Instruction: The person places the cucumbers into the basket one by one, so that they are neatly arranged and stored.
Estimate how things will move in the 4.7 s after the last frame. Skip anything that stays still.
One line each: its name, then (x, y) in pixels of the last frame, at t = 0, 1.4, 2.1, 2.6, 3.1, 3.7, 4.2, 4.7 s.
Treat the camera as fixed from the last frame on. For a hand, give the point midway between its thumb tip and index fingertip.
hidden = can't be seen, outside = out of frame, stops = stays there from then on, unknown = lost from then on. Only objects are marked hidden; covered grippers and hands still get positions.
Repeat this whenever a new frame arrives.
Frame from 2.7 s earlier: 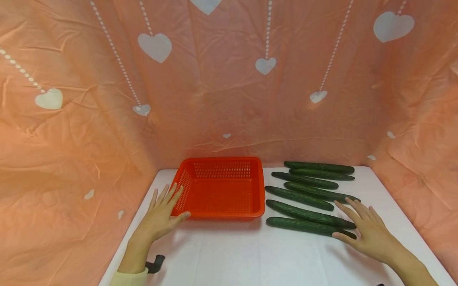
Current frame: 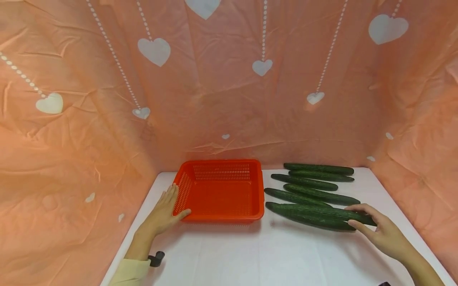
long dark green cucumber: (323, 212) (235, 193) (212, 202) (223, 211) stops
right hand: (343, 216) (250, 194) (225, 199) (224, 198) (249, 193) (289, 200) (314, 212) (326, 224)

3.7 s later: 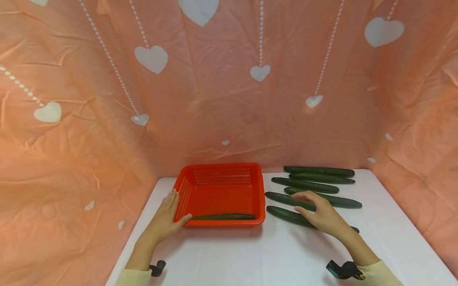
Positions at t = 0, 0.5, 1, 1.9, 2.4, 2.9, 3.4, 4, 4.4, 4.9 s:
long dark green cucumber: (305, 220) (305, 220) (310, 222) (311, 217) (313, 202) (299, 197) (257, 193) (228, 199) (219, 203) (215, 204)
right hand: (290, 204) (315, 215) (328, 227) (329, 220) (332, 207) (318, 199) (275, 194) (244, 197) (233, 200) (229, 201)

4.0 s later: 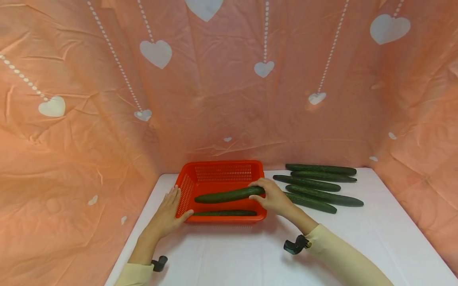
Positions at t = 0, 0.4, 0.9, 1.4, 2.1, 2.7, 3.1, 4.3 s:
long dark green cucumber: (230, 196) (221, 200) (217, 201) (222, 205) stops
right hand: (246, 194) (235, 197) (230, 198) (234, 192) (276, 190) (306, 198) (315, 204) (314, 199)

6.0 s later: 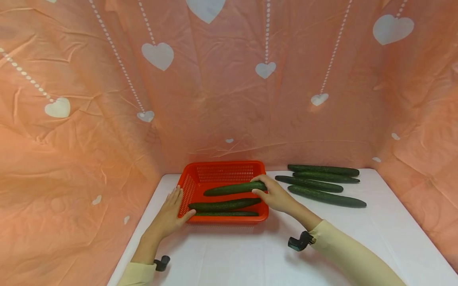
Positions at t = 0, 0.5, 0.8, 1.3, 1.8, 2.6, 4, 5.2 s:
dark green cucumber: (235, 188) (223, 191) (220, 192) (218, 193) (226, 183) stops
dark green cucumber: (327, 197) (327, 197) (327, 197) (327, 197) (327, 197) (327, 197) (324, 197) (306, 183)
right hand: (248, 188) (234, 189) (230, 190) (227, 191) (241, 182) (287, 187) (337, 202) (319, 186)

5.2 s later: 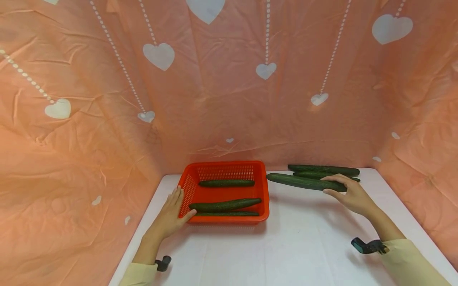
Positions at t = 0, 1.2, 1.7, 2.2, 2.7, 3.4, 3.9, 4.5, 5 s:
dark green cucumber: (307, 183) (242, 187) (227, 193) (222, 196) stops
right hand: (320, 186) (254, 186) (237, 191) (231, 191) (243, 183) (280, 182) (304, 182) (319, 182) (321, 187)

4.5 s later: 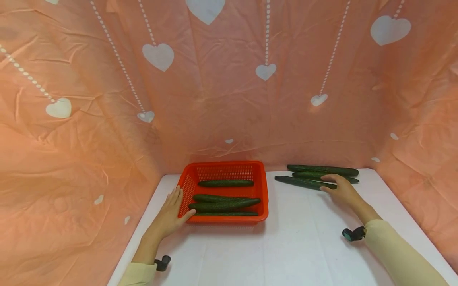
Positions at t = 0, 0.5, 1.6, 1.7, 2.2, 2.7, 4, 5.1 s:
dark green cucumber: (307, 184) (306, 184) (302, 174) (299, 173) (274, 174) (249, 176) (222, 187) (226, 190)
right hand: (318, 183) (320, 187) (316, 178) (313, 177) (288, 176) (263, 177) (232, 184) (251, 178)

